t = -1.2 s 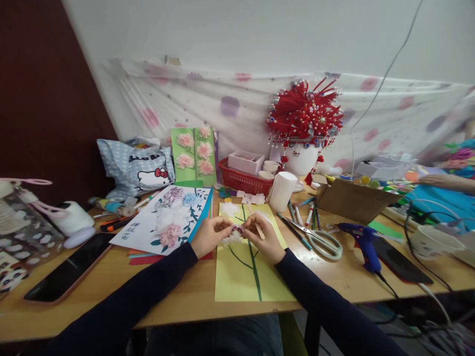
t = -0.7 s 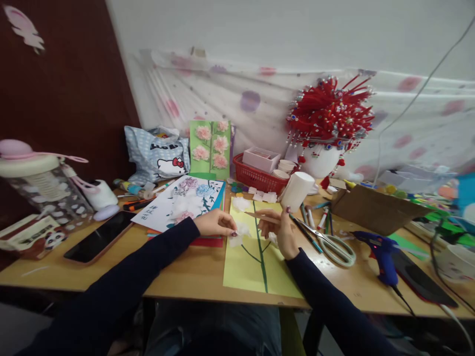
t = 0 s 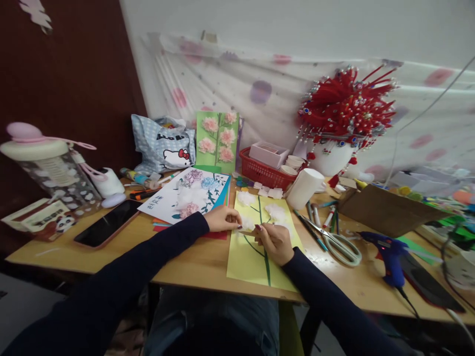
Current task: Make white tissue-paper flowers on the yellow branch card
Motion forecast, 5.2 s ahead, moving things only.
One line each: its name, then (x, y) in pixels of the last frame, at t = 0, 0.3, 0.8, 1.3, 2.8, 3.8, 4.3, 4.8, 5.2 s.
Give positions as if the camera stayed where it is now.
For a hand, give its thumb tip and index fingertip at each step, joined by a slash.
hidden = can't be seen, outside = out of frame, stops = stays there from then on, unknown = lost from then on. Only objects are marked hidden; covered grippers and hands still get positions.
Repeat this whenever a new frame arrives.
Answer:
brown pointed craft stick: (266, 233) (262, 235) (257, 236) (266, 233) (279, 221) (276, 226) (289, 230) (272, 233) (264, 236)
white tissue-paper square: hidden hidden hidden hidden hidden (240, 221) (247, 230) (245, 226) (245, 226)
left hand: (240, 229)/(240, 227) (240, 244)/(245, 208) (239, 250)/(246, 209) (240, 250)/(245, 211) (174, 180)/(183, 169) (248, 217)/(248, 205) (255, 226)/(259, 219) (245, 249)/(250, 210) (243, 254)/(247, 211)
right hand: (259, 228)/(256, 240) (256, 231)/(256, 244) (247, 232)/(252, 245) (262, 220)/(257, 236) (286, 205)/(274, 220) (282, 207)/(270, 226) (298, 212)/(280, 232) (274, 220)/(266, 235) (263, 228)/(264, 240)

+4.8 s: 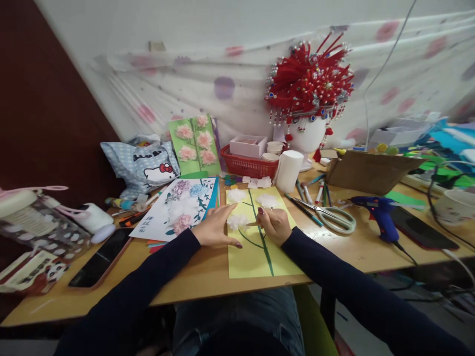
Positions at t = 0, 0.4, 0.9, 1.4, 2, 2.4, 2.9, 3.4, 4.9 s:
brown pointed craft stick: (262, 223) (255, 229) (261, 220) (261, 213) (262, 215) (264, 208) (269, 208) (261, 212) (267, 222)
white tissue-paper square: hidden hidden hidden hidden hidden hidden (175, 195) (220, 260) (236, 233)
left hand: (242, 246)/(240, 206) (242, 251)/(238, 207) (241, 249)/(237, 207) (242, 249)/(236, 208) (152, 207)/(155, 191) (154, 205)/(154, 186) (179, 201)/(171, 182) (223, 254)/(239, 242) (236, 229)/(240, 215)
right hand: (260, 211)/(259, 227) (251, 222)/(257, 232) (257, 206)/(258, 222) (248, 203)/(252, 218) (253, 201)/(253, 214) (253, 200)/(255, 211) (264, 197)/(261, 213) (251, 204)/(255, 218) (259, 211)/(258, 227)

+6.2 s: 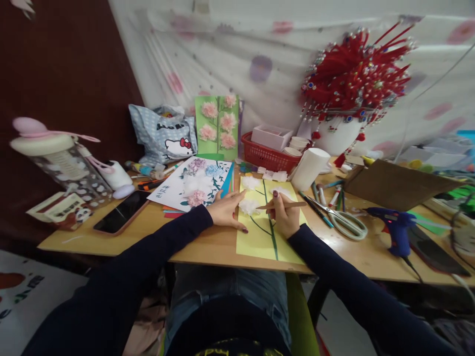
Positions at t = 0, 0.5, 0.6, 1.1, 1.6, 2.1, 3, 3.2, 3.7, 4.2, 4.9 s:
brown pointed craft stick: (281, 206) (289, 198) (286, 199) (285, 199) (285, 200) (286, 200) (286, 200) (286, 200) (280, 204) (279, 199) (276, 206)
white tissue-paper square: hidden hidden hidden hidden hidden hidden hidden (178, 178) (220, 191) (257, 214) (256, 205)
left hand: (248, 231)/(248, 192) (174, 170)/(176, 168) (171, 173)/(172, 171) (170, 170)/(169, 172) (170, 169)/(169, 171) (176, 173)/(175, 176) (183, 177)/(182, 181) (180, 172)/(180, 174) (222, 189)/(217, 190) (257, 213)/(256, 214) (253, 211)/(254, 198)
right hand: (276, 193)/(270, 207) (282, 186)/(275, 200) (280, 187)/(273, 202) (278, 187)/(272, 203) (277, 188)/(271, 204) (278, 188)/(272, 203) (279, 188)/(273, 203) (280, 188)/(273, 203) (274, 192)/(269, 208) (274, 188)/(270, 203) (268, 197)/(267, 210)

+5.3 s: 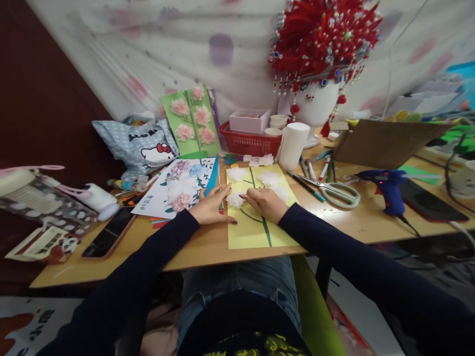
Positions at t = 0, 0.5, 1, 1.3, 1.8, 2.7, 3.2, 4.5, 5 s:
brown pointed craft stick: (255, 200) (263, 187) (270, 183) (269, 182) (267, 183) (263, 186) (262, 196) (266, 189) (268, 188)
white tissue-paper square: hidden hidden hidden hidden (174, 197) (242, 216) (247, 205) hidden hidden
left hand: (237, 224)/(234, 187) (236, 224)/(231, 186) (199, 181)/(204, 177) (166, 187)/(168, 184) (173, 200)/(173, 199) (240, 207)/(241, 206) (247, 197)/(249, 195) (237, 224)/(235, 181) (164, 186)/(164, 186)
right hand: (243, 197)/(252, 204) (252, 178)/(255, 193) (264, 168)/(262, 187) (263, 167)/(262, 185) (261, 168)/(262, 186) (252, 178)/(255, 193) (252, 188)/(255, 203) (257, 180)/(257, 196) (257, 179)/(257, 196)

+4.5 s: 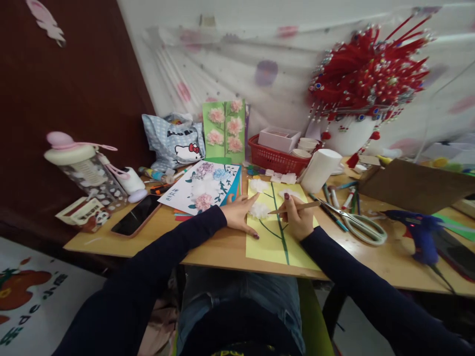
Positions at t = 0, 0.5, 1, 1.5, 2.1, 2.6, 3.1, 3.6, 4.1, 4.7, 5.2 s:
brown pointed craft stick: (294, 208) (297, 207) (298, 207) (295, 209) (289, 208) (296, 211) (283, 214) (273, 216) (289, 205) (296, 203) (296, 203)
white tissue-paper square: hidden hidden hidden (195, 187) (251, 223) (265, 218) (262, 212) (258, 213) hidden hidden hidden
left hand: (256, 234)/(258, 193) (194, 183)/(192, 182) (196, 188)/(192, 187) (197, 187)/(191, 184) (254, 220)/(251, 218) (265, 215)/(264, 215) (261, 237)/(262, 193) (260, 239)/(258, 194) (259, 237)/(257, 195) (195, 176)/(195, 175) (199, 187)/(197, 185)
right hand: (287, 197)/(282, 212) (288, 195)/(283, 211) (289, 196)/(283, 212) (287, 197)/(282, 214) (281, 196)/(277, 212) (288, 198)/(282, 213) (272, 206)/(272, 218) (263, 213)/(271, 222) (281, 194)/(278, 209) (292, 189)/(285, 207) (291, 189)/(285, 207)

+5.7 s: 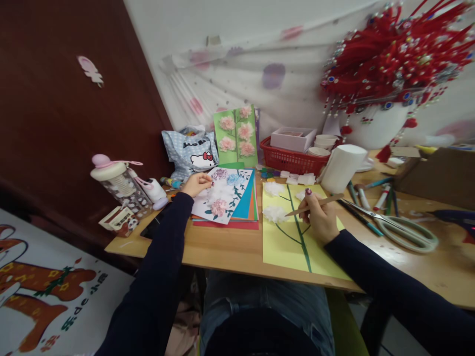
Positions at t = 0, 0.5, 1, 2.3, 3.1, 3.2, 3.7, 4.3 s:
brown pointed craft stick: (314, 205) (305, 210) (314, 209) (296, 217) (314, 208) (313, 209) stops
white tissue-paper square: (210, 187) (266, 227) (281, 221) (275, 216) hidden hidden hidden hidden
left hand: (214, 184)/(211, 182) (262, 221)/(261, 217) (276, 215)/(282, 217) (273, 244)/(273, 195) (221, 175)/(225, 173) (210, 173)/(214, 171) (211, 184)/(210, 184) (213, 189)/(210, 189)
right hand: (308, 190)/(302, 209) (297, 198)/(293, 215) (306, 195)/(300, 214) (282, 210)/(290, 221) (307, 195)/(300, 213) (306, 195)/(300, 213) (304, 196)/(299, 213) (300, 197)/(298, 215)

